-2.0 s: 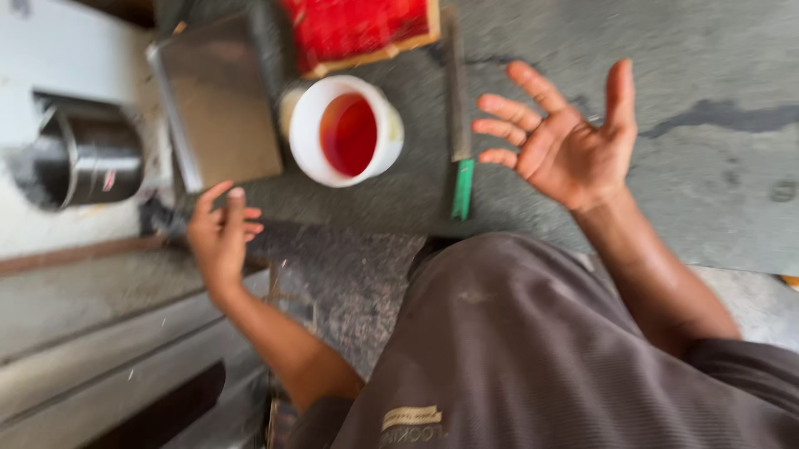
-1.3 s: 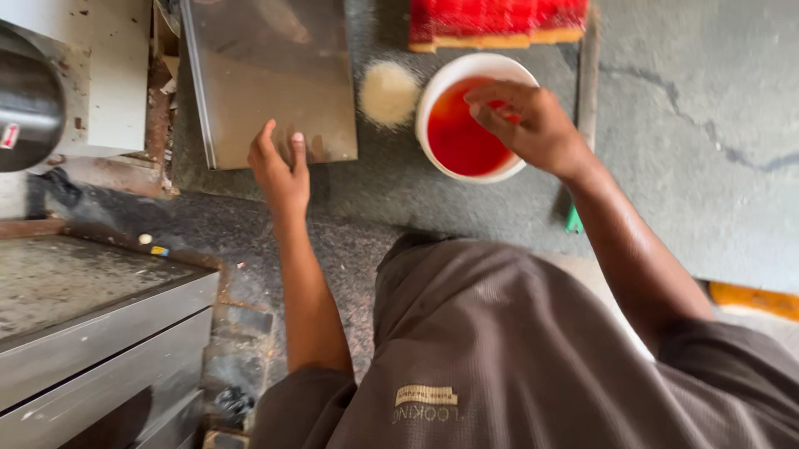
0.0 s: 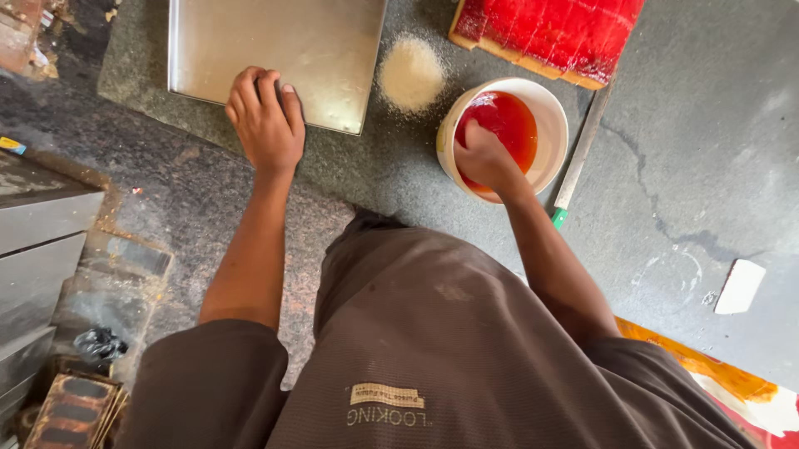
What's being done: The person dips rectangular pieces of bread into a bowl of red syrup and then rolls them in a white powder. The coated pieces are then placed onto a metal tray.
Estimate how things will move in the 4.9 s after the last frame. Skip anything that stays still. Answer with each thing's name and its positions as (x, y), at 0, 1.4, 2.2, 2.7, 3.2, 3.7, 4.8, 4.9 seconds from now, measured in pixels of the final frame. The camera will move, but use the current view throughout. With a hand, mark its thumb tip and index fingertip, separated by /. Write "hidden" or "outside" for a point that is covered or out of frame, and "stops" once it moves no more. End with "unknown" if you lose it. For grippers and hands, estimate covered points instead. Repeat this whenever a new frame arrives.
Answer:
left hand: (286, 86)/(277, 74) (328, 99)/(314, 86) (318, 105)/(309, 92) (320, 107)/(309, 94) (320, 105)/(311, 89) (322, 96)/(311, 83) stops
right hand: (450, 139)/(462, 141) (522, 128)/(520, 123) (485, 147)/(487, 146) (507, 144)/(506, 127) (497, 171)/(500, 161) (502, 168)/(510, 165) (506, 135)/(505, 118) (496, 130)/(499, 114)

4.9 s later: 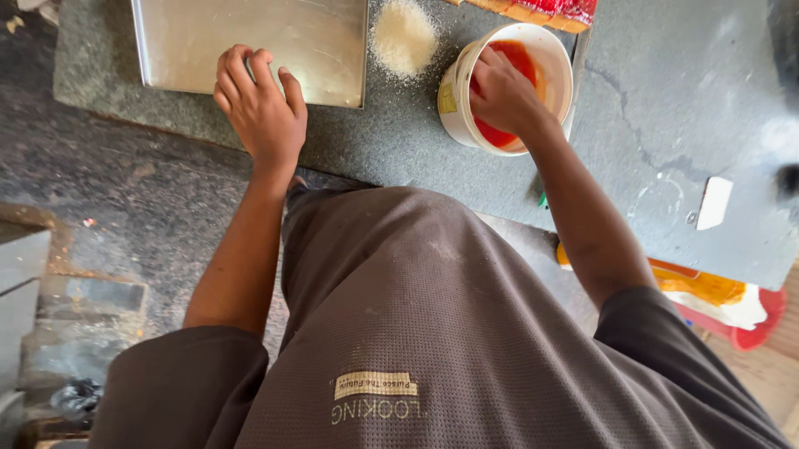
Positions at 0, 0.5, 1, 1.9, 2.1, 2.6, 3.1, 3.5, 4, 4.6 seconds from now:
right hand: (464, 87)/(465, 71) (459, 67)/(456, 66) (453, 112)/(443, 98) (480, 95)/(488, 73) (463, 115)/(456, 117) (464, 126)/(460, 119) (463, 124)/(457, 118) (474, 129)/(476, 122) (468, 127)/(465, 122) (474, 82)/(470, 73)

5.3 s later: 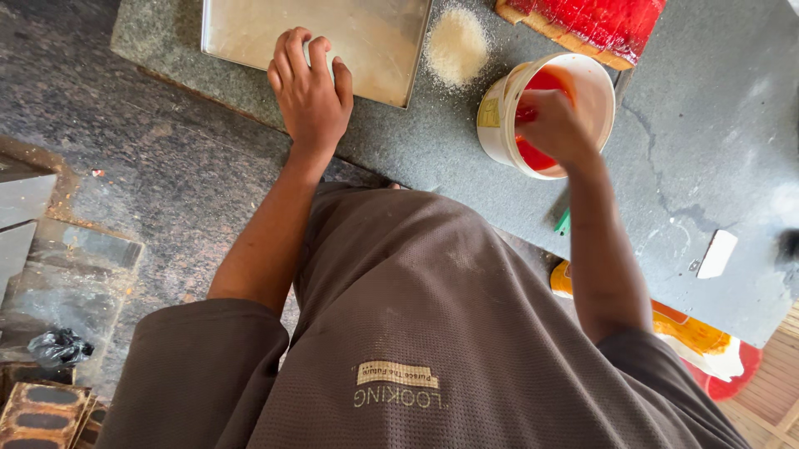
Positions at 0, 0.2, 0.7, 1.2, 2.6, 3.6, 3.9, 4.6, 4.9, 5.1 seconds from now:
right hand: (515, 124)/(511, 111) (581, 104)/(578, 93) (522, 127)/(541, 108) (543, 120)/(540, 111) (518, 113)/(513, 89) (516, 109)/(523, 87) (510, 148)/(507, 138) (509, 100)/(513, 89) (513, 144)/(521, 139) (510, 94)/(511, 94)

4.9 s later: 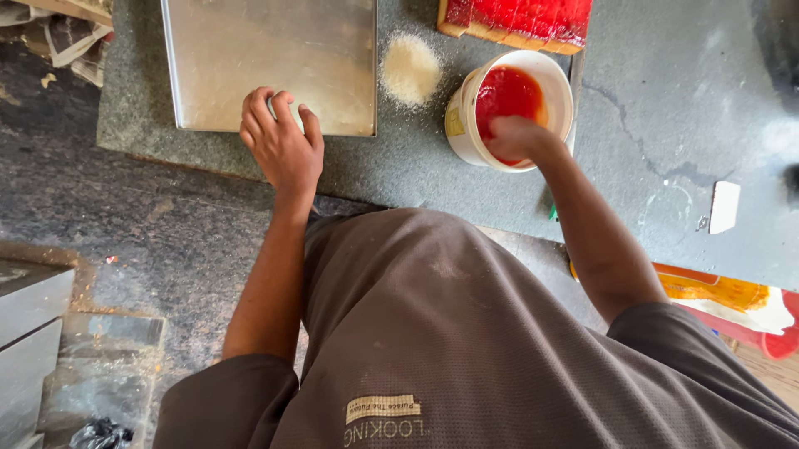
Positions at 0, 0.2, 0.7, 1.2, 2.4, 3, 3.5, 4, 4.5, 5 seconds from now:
right hand: (484, 146)/(492, 139) (467, 102)/(469, 101) (464, 117)/(460, 122) (469, 103)/(466, 90) (454, 127)/(455, 110) (458, 128)/(454, 131) (466, 138)/(465, 139) (579, 99)/(562, 91) (514, 109)/(516, 122) (455, 107)/(454, 104)

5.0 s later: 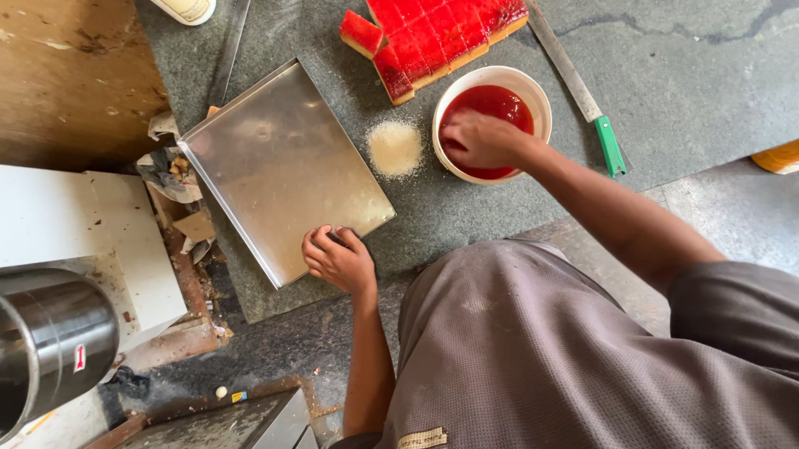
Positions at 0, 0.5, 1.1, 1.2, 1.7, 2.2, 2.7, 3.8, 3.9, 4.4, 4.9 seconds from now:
right hand: (449, 152)/(452, 145) (480, 174)/(469, 150) (484, 143)/(474, 136) (464, 166)/(455, 162) (488, 164)/(488, 142) (500, 113)/(485, 116) (487, 139)/(506, 160) (542, 83)/(550, 97) (538, 77)/(547, 86) (527, 122)/(525, 113) (430, 58)/(431, 43)

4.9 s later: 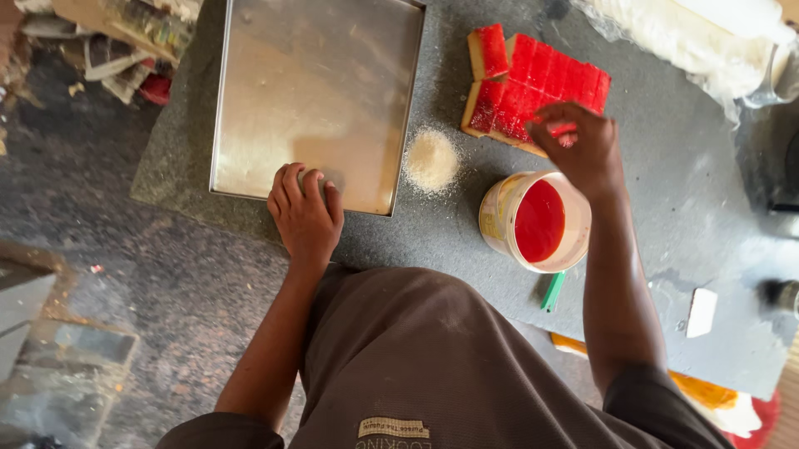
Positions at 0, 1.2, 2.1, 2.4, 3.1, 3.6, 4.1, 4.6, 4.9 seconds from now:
rectangular bread piece with red top: (488, 51) (553, 218) (548, 207) (575, 217) (586, 223) (683, 224) (651, 223) (486, 146) (465, 164)
left hand: (326, 182)/(317, 172) (326, 179)/(319, 173) (331, 185)/(321, 178) (331, 188)/(321, 180) (334, 184)/(323, 178) (335, 185)/(324, 178) (333, 187)/(323, 180) (335, 193)/(325, 185) (333, 200)/(323, 194)
right hand: (534, 125)/(541, 115) (551, 220)/(563, 203) (529, 219)/(555, 197) (564, 229)/(582, 196) (606, 216)/(604, 197) (648, 233)/(705, 201) (628, 231)/(690, 185) (480, 155)/(503, 96) (455, 176)/(471, 126)

